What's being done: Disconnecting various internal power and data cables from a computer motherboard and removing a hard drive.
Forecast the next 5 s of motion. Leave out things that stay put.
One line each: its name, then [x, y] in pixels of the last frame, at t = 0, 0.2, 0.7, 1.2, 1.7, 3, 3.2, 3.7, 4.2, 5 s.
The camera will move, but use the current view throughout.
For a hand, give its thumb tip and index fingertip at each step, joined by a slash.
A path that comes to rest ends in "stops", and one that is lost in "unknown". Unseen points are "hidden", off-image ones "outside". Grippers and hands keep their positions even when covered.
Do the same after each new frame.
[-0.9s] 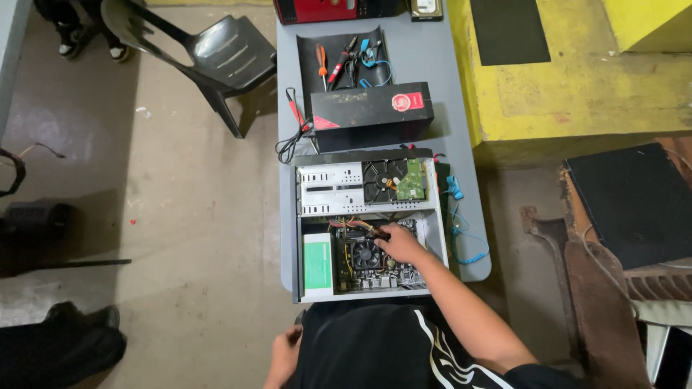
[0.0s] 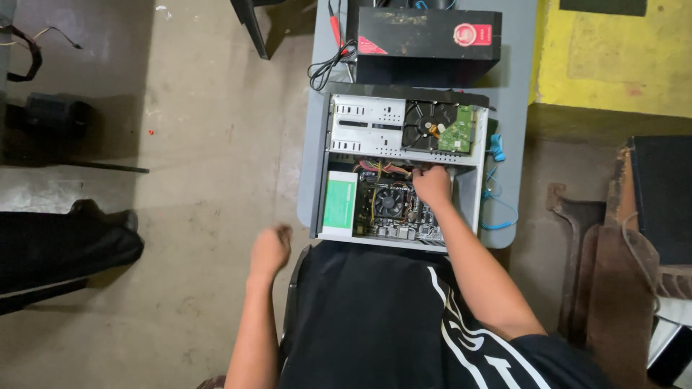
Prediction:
yellow and black CPU power cable: [374, 199] [374, 199] [374, 199] [374, 199] [374, 199] [365, 184] [364, 183] [363, 184] [364, 179] [368, 171]
left hand: [286, 235]/[287, 233] [298, 199]/[295, 192] [351, 192]/[349, 177] [372, 205]/[376, 182] [375, 196]/[360, 173] [347, 199]/[345, 199] [345, 199]/[345, 198] [343, 200]/[344, 197] [344, 197]/[344, 196] [370, 205]/[376, 198]
right hand: [415, 171]/[417, 180] [405, 187]/[408, 185] [424, 202]/[420, 198] [412, 219]/[413, 217] [409, 208]/[422, 210] [362, 229]/[367, 226] [358, 229]/[363, 227] [358, 227]/[363, 228] [360, 218]/[369, 222] [377, 194]/[363, 179]

